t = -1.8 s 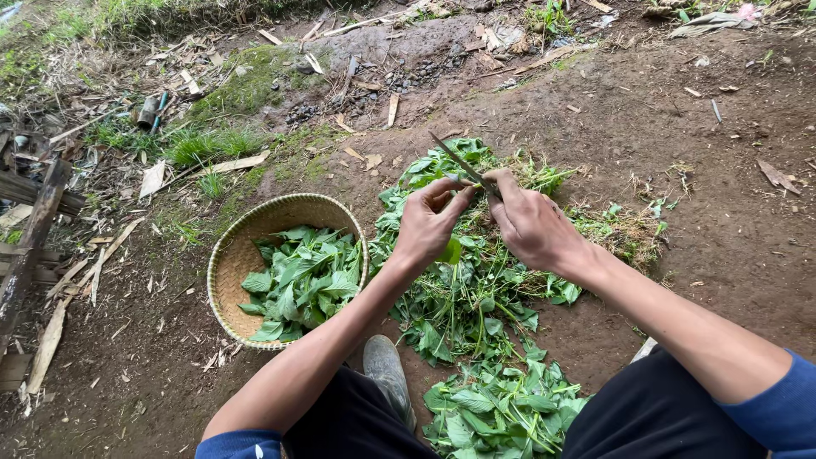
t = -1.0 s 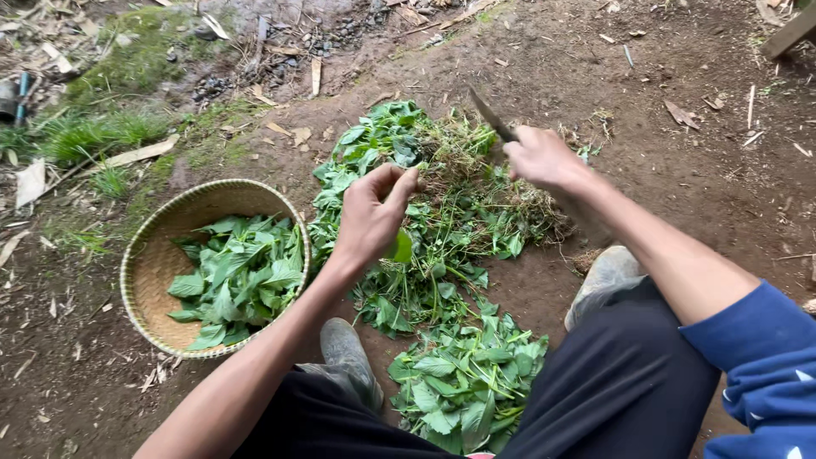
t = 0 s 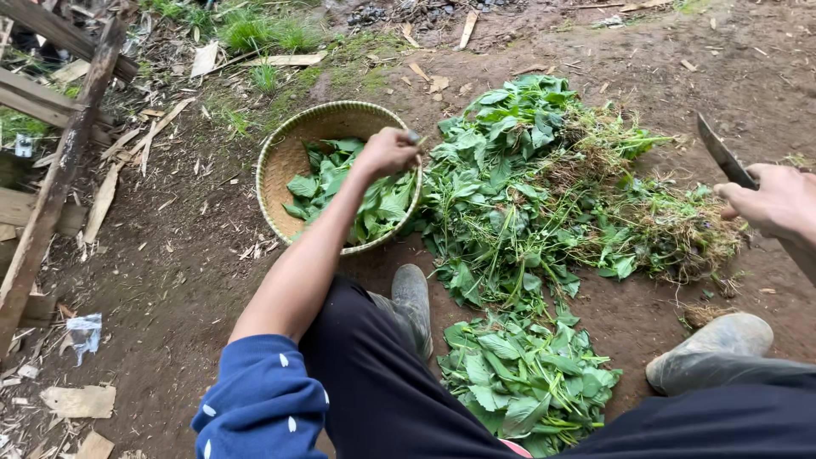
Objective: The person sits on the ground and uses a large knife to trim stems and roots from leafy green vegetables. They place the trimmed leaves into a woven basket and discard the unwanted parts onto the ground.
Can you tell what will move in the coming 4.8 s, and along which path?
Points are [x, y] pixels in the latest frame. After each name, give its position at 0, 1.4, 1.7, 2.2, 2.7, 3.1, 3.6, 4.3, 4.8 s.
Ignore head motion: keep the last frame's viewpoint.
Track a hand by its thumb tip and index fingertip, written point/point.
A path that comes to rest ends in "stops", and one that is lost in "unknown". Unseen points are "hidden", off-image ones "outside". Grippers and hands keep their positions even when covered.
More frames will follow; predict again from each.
large knife with wooden handle: [755, 191] [729, 195] [736, 206] [716, 194] [677, 164] [692, 156] [689, 148] [694, 124] [642, 137]
thin leafy green stalk: hidden hidden hidden [462, 205] [550, 110] [586, 152] [564, 157] [544, 173] [553, 183]
left hand: [419, 151]/[424, 156] [434, 218]/[429, 215] [455, 240]/[440, 236] [472, 200]/[464, 200] [601, 108]/[607, 132] [583, 130]/[565, 130] [601, 144]/[610, 147] [587, 114]/[588, 122] [618, 129]/[614, 134]
right hand: [720, 183]/[729, 194] [711, 196]/[721, 220] [711, 202]/[714, 218] [691, 191]/[690, 202] [622, 172]/[620, 155] [645, 164]/[639, 165] [636, 146]/[636, 136] [680, 123]/[671, 93] [636, 148]/[618, 121]

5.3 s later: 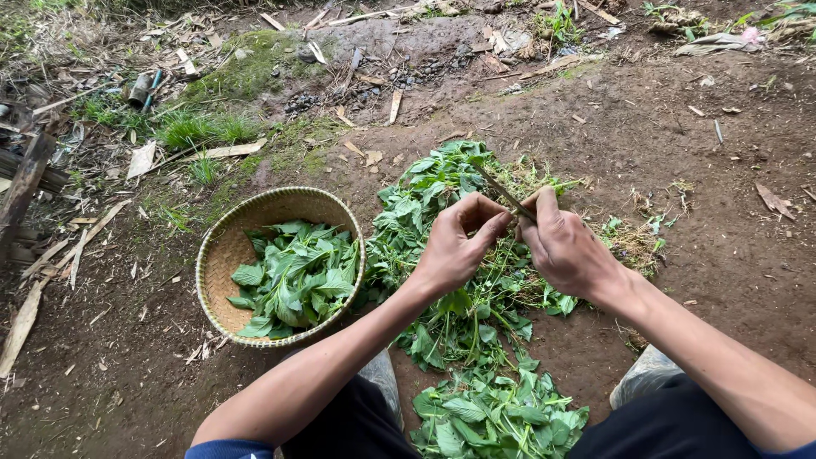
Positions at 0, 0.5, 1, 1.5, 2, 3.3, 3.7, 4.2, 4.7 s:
large knife with wooden handle: [529, 215] [565, 234] [668, 225] [570, 228] [512, 250] [563, 212] [531, 221] [522, 223] [558, 226]
thin leafy green stalk: [463, 265] [482, 267] [483, 270] [474, 258] [468, 247] [507, 226] [511, 209] [531, 213] [514, 243]
left hand: [507, 218]/[509, 216] [520, 232]/[522, 229] [504, 224]/[505, 227] [458, 188]/[466, 186] [423, 179]/[423, 179] [485, 227]/[485, 241] [494, 213]/[503, 221] [514, 234]/[522, 237] [510, 338]/[508, 343]
right hand: [525, 225]/[521, 222] [545, 222]/[536, 220] [647, 221]/[662, 204] [533, 233]/[529, 224] [480, 269]/[477, 251] [520, 207]/[518, 186] [529, 226]/[505, 192] [527, 237]/[509, 231] [522, 215]/[502, 222]

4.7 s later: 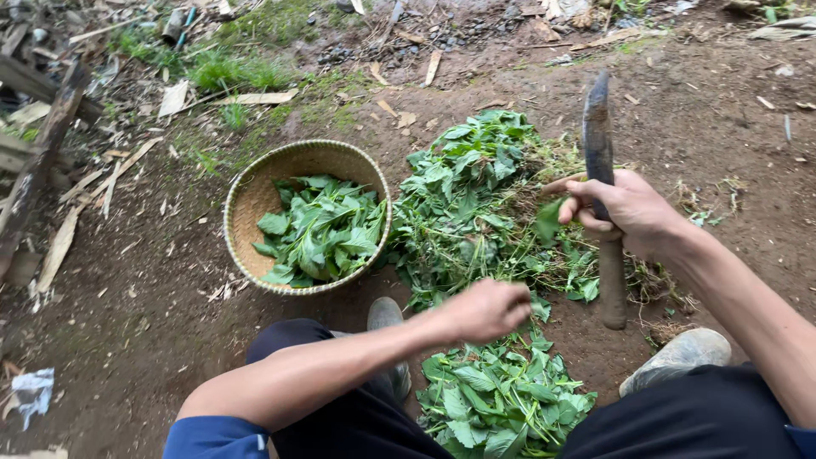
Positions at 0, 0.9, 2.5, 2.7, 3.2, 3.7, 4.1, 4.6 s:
large knife with wooden handle: [603, 204] [528, 246] [608, 255] [612, 294] [606, 298] [600, 302] [595, 306] [571, 178]
thin leafy green stalk: [552, 217] [481, 267] hidden hidden hidden hidden hidden hidden
left hand: [534, 313]/[530, 317] [486, 273]/[488, 294] [448, 236]/[445, 235] [495, 206]/[493, 208] [490, 159]/[511, 138] [486, 165]/[503, 146] [492, 138]/[486, 132] [488, 157]/[484, 153]
right hand: [567, 188]/[543, 194] [490, 243]/[485, 250] [606, 267]/[598, 263] [612, 296]/[596, 289] unknown

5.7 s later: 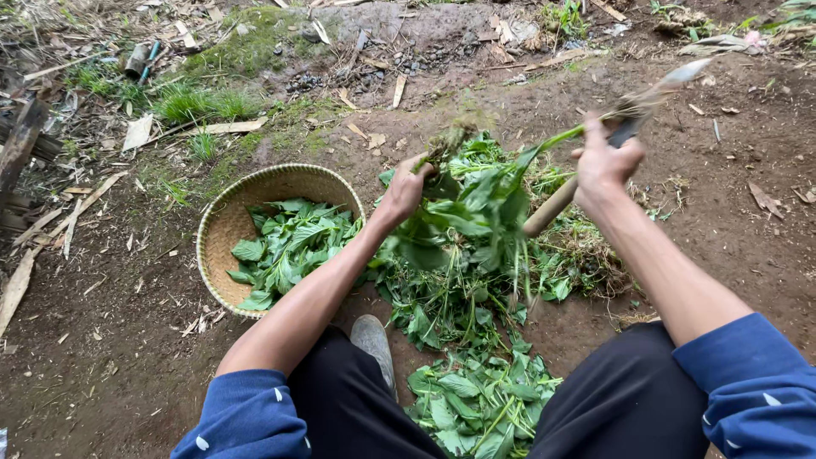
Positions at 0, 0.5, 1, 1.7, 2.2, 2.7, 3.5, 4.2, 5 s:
large knife with wooden handle: [609, 143] [698, 151] [786, 154] [804, 152] [665, 165] [653, 200] [559, 194] [539, 192] [628, 202]
bunch of leafy greens with roots: [433, 204] [443, 221] [443, 215] [459, 201] [422, 194] [400, 182] stops
long thick-stemmed leafy plant: [520, 168] [583, 153] [627, 161] [641, 148] [543, 194] [425, 229] [456, 238] [460, 256] [476, 232]
left hand: [437, 170]/[442, 167] [456, 189]/[459, 182] [505, 295]/[541, 291] [512, 195]/[499, 197] [450, 187]/[446, 190] [467, 149]/[476, 166] [511, 179]/[518, 183] [524, 193]/[526, 196] [493, 178]/[493, 180]
right hand: [592, 113]/[604, 129] [686, 97]/[690, 119] [776, 93]/[776, 127] [811, 82]/[812, 117] [629, 127]/[633, 144] [612, 218]/[622, 216] [548, 191]/[546, 159] [546, 205]/[527, 178] [591, 208]/[603, 199]

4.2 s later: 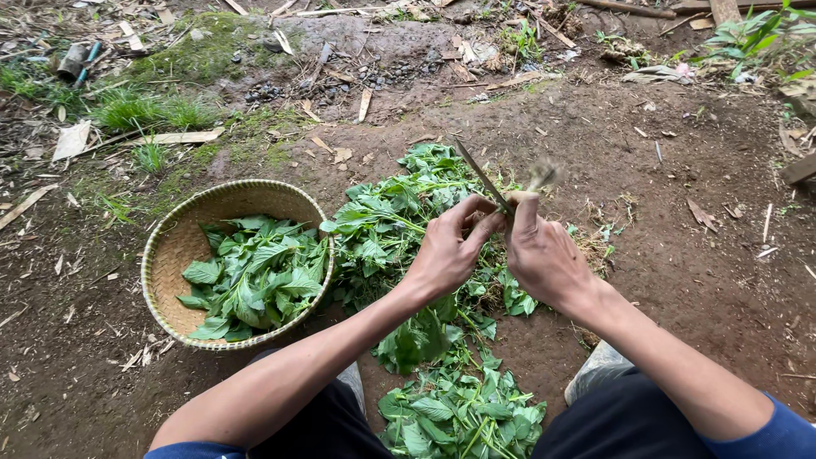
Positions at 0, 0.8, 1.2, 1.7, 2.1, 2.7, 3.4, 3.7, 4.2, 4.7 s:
large knife with wooden handle: [513, 214] [593, 222] [536, 231] [531, 219] [532, 219] [542, 212] [543, 207] [548, 205] [507, 219] [498, 226]
long thick-stemmed leafy plant: [436, 280] [451, 254] [478, 230] [470, 228] [492, 252] [486, 240] [480, 228] [479, 221] [476, 221] [487, 212]
left hand: [500, 218]/[501, 219] [467, 200]/[466, 201] [413, 169]/[423, 178] [399, 203]/[369, 171] [488, 238]/[483, 236] [470, 240]/[467, 238] [465, 227]/[456, 216] [469, 227]/[462, 208] [476, 224]/[465, 207] [488, 234]/[479, 219]
right hand: [519, 227]/[501, 201] [559, 227]/[569, 218] [499, 250]/[500, 226] [485, 244]/[486, 199] [495, 233]/[490, 199] [502, 221]/[505, 218] [506, 213]/[503, 204] [513, 208]/[508, 199] [502, 226]/[479, 200] [499, 238]/[488, 225]

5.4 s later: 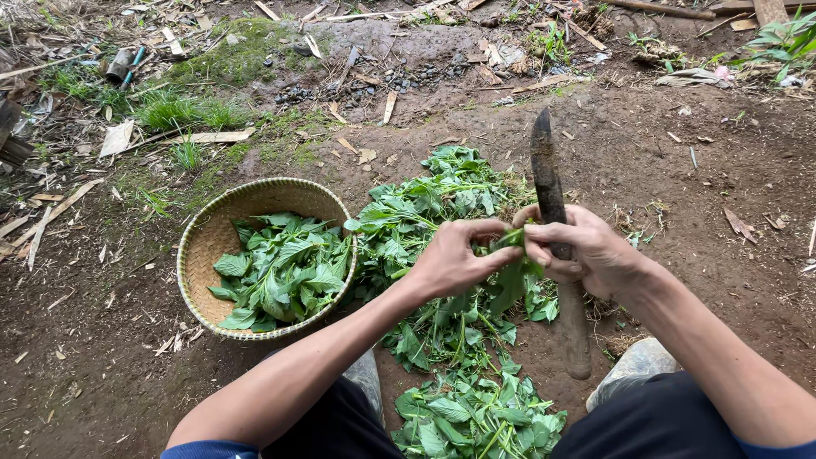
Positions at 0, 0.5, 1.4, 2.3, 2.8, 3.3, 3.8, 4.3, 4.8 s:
large knife with wooden handle: [558, 238] [570, 212] [518, 243] [588, 275] [606, 313] [584, 306] [592, 320] [589, 292] [604, 219]
bunch of leafy greens with roots: [408, 214] [408, 214] [408, 214] [408, 214] [408, 214] [443, 201] stops
long thick-stemmed leafy plant: [514, 255] [495, 251] [505, 386] hidden hidden hidden hidden hidden hidden
left hand: [509, 249]/[514, 233] [491, 295]/[458, 291] [508, 422]/[526, 391] [443, 290]/[421, 260] [447, 237]/[406, 237] [453, 248]/[433, 235] [457, 230]/[473, 215] [464, 181]/[467, 187] [480, 117]/[493, 123]
right hand: [529, 227]/[511, 220] [528, 224]/[525, 213] [482, 263]/[480, 250] [557, 285]/[571, 287] [573, 316]/[582, 298] [556, 315]/[562, 295] [605, 321]/[561, 316] [573, 301]/[571, 281] [594, 220]/[582, 197]

